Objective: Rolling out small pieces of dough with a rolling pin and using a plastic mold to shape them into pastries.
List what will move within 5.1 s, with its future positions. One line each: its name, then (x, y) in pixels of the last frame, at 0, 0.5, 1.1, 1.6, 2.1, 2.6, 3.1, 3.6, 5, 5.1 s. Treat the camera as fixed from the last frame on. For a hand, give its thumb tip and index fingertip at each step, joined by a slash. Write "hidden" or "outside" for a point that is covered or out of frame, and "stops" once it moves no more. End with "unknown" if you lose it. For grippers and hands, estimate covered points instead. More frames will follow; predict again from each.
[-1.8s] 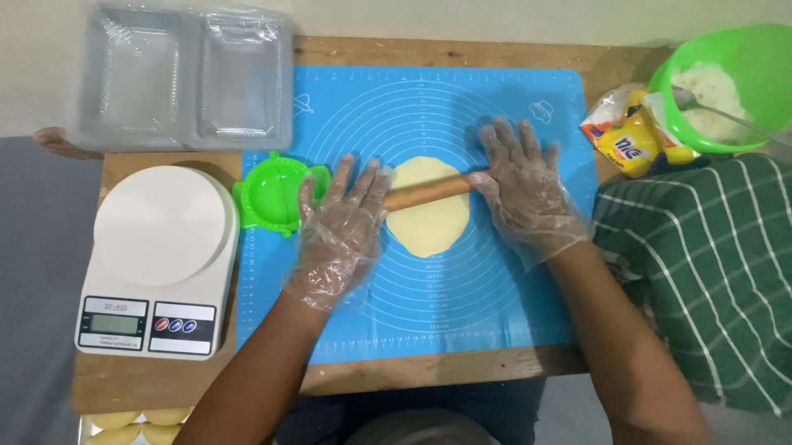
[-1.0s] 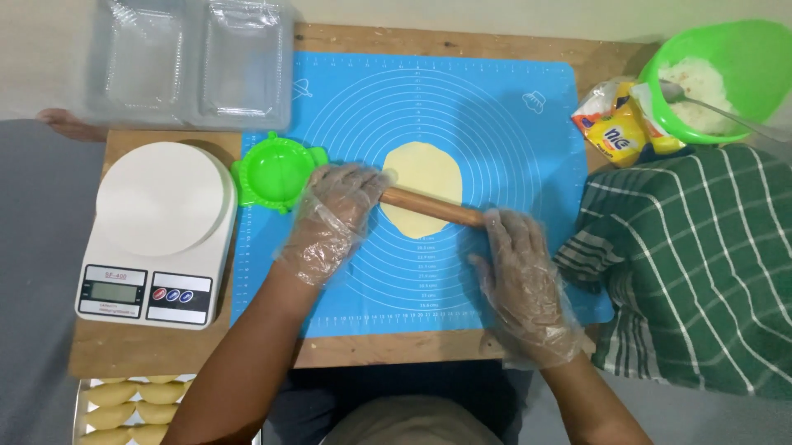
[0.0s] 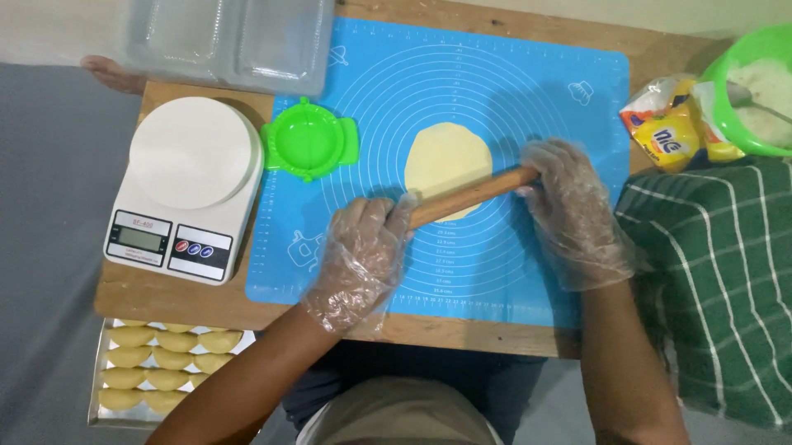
wooden rolling pin: (465, 198) (447, 180) (435, 175) (464, 207) (440, 172) (443, 185) (440, 224) (465, 186) (443, 174) (437, 169)
left hand: (407, 232)/(407, 207) (406, 174)/(384, 124) (403, 185)/(383, 156) (433, 242)/(423, 199) (393, 145)/(384, 91) (409, 205)/(393, 177) (396, 212)/(398, 188) (451, 130)/(458, 87) (437, 199)/(407, 139) (432, 194)/(403, 135)
right hand: (514, 188)/(522, 157) (487, 151)/(491, 114) (469, 172)/(475, 116) (505, 192)/(501, 153) (474, 122)/(482, 78) (484, 183)/(486, 131) (473, 246)/(492, 224) (504, 178)/(528, 131) (453, 78)/(468, 31) (437, 68)/(453, 19)

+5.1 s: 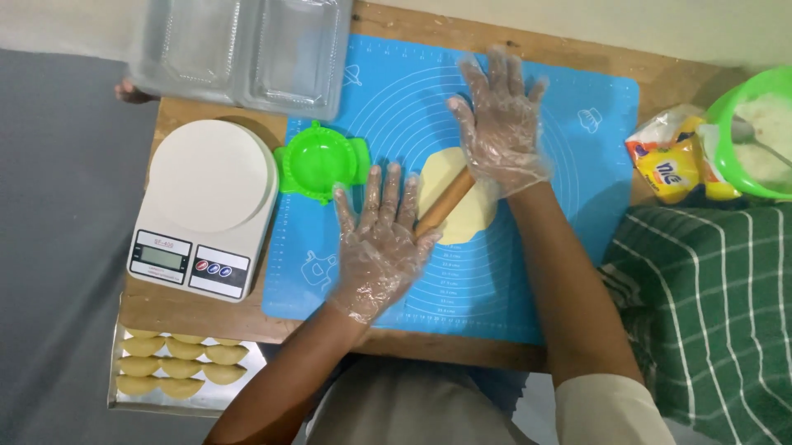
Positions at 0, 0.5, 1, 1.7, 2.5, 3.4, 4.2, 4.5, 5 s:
wooden rolling pin: (447, 201) (419, 190) (431, 187) (470, 203) (477, 237) (468, 244) (451, 242) (460, 236) (458, 244)
left hand: (442, 229)/(416, 175) (420, 213)/(388, 163) (420, 219)/(410, 173) (427, 239)/(457, 201) (398, 247)/(429, 210) (413, 232)/(432, 206) (404, 215)/(416, 194) (407, 211)/(416, 185) (400, 224)/(410, 211)
right hand: (450, 97)/(470, 54) (407, 65)/(421, 35) (416, 99)/(415, 53) (493, 150)/(507, 109) (529, 253)/(542, 223) (491, 296)/(519, 254) (475, 296)/(500, 251) (498, 281)/(509, 249) (502, 276)/(508, 242)

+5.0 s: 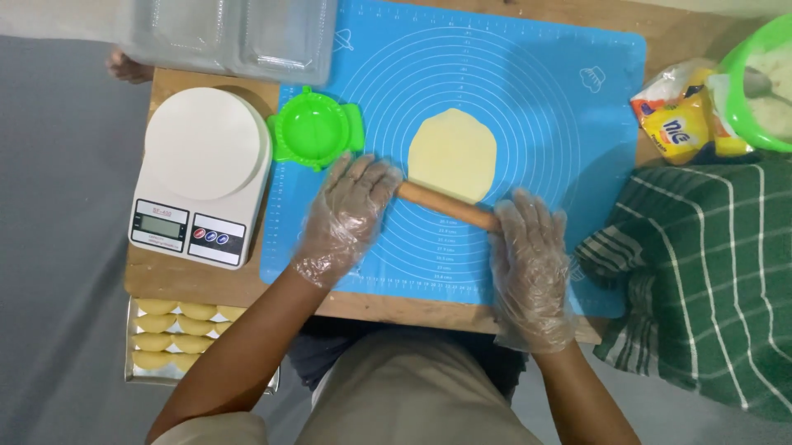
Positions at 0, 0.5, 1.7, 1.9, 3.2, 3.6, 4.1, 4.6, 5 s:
wooden rolling pin: (448, 206) (445, 176) (444, 133) (456, 140) (482, 158) (475, 159) (463, 161) (455, 163) (463, 171)
left hand: (389, 188)/(399, 174) (407, 189)/(392, 136) (416, 152)/(417, 116) (418, 161)/(439, 129) (460, 114)/(484, 80) (427, 115)/(464, 81) (396, 146)/(432, 103) (386, 158)/(412, 118) (414, 140)/(429, 99)
right hand: (495, 239)/(499, 203) (491, 165)/(498, 126) (456, 63)/(446, 16) (474, 76)/(469, 36) (503, 216)/(528, 182) (487, 227)/(521, 181) (482, 238)/(510, 189) (483, 242)/(501, 197) (493, 230)/(526, 190)

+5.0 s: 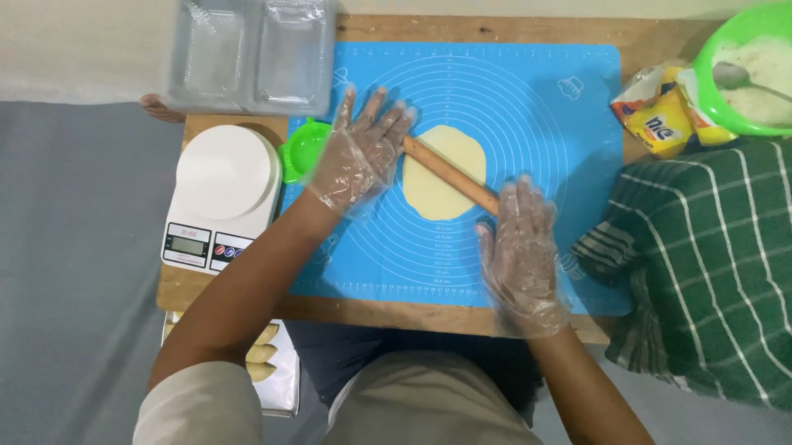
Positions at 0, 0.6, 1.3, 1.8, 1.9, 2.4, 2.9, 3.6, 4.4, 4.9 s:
wooden rolling pin: (452, 177) (441, 181) (434, 187) (431, 195) (429, 196) (421, 210) (496, 147) stops
green plastic pastry mold: (309, 151) (309, 151) (309, 151) (309, 151) (309, 151) (309, 151) (312, 148) (345, 165) (338, 166) (347, 166)
left hand: (401, 150)/(414, 115) (364, 178)/(393, 139) (383, 169)/(396, 143) (361, 197)/(387, 157) (358, 204)/(384, 163) (350, 211)/(378, 177) (336, 176)/(335, 158) (358, 192)/(346, 158) (352, 194)/(311, 139) (344, 212)/(323, 135)
right hand: (480, 227)/(506, 186) (471, 245)/(491, 202) (494, 230)/(493, 197) (497, 238)/(486, 211) (495, 243)/(483, 216) (477, 241)/(468, 225) (577, 202)/(580, 185) (476, 141)/(482, 141) (449, 145)/(472, 129) (447, 122)/(464, 131)

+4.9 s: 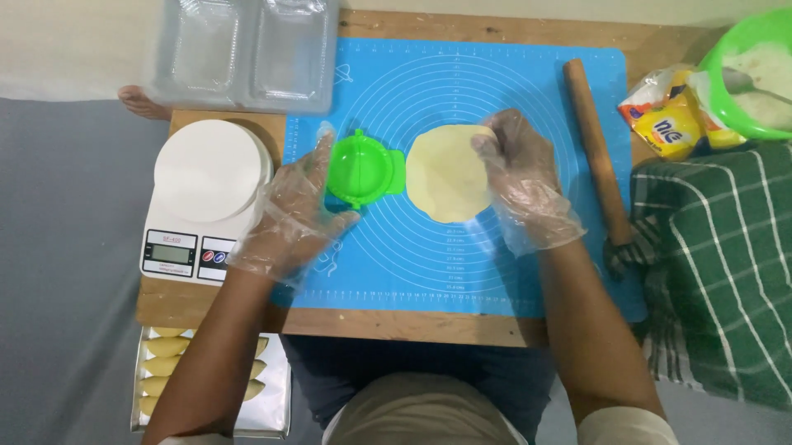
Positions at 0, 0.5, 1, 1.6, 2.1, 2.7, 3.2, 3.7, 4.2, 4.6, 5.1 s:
flat round of dough: (450, 173) (589, 126) (524, 146) (469, 177) (477, 172) (484, 170) (475, 173) (470, 169) (459, 159) stops
green plastic pastry mold: (359, 169) (451, 167) (476, 171) (469, 168) (460, 164) stops
left hand: (355, 219)/(332, 135) (446, 207)/(438, 127) (490, 206)/(484, 119) (466, 177)/(477, 136) (475, 171)/(484, 148) (472, 166)/(471, 150) (452, 156)/(454, 143) (454, 150)/(455, 134) (443, 129)/(449, 126) (446, 126)/(446, 124) (446, 126)/(440, 121)
right hand: (470, 122)/(483, 132) (614, 100)/(625, 101) (547, 123)/(561, 115) (496, 154)/(499, 149) (505, 144)/(510, 134) (507, 138)/(518, 135) (511, 150)/(513, 147) (500, 137)/(500, 129) (480, 137)/(487, 128) (494, 125)/(497, 120) (519, 121)/(517, 125)

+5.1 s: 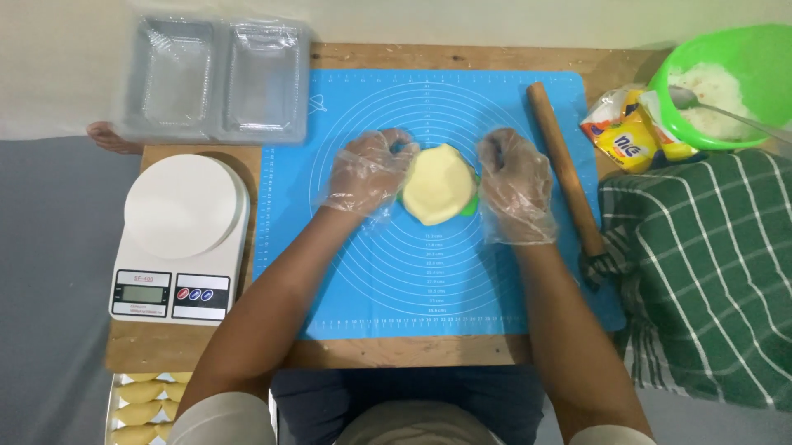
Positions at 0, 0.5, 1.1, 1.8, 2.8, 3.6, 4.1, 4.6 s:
flat round of dough: (438, 183) (430, 185) (434, 163) (428, 187) (376, 162) (384, 161) stops
green plastic pastry mold: (439, 187) (424, 183) (435, 164) (404, 184) (287, 162) (351, 162) (346, 169) (353, 165)
left hand: (417, 152)/(412, 147) (401, 208)/(412, 139) (418, 197)/(397, 121) (354, 127)/(411, 152) (318, 122)/(378, 118) (333, 142)/(366, 114) (340, 148)/(366, 115) (326, 144)/(363, 115)
right hand: (487, 144)/(486, 148) (482, 161)/(473, 159) (492, 146)/(479, 145) (457, 158)/(447, 150) (356, 222)/(364, 181) (379, 202)/(385, 174) (349, 222)/(373, 175) (357, 220)/(371, 178)

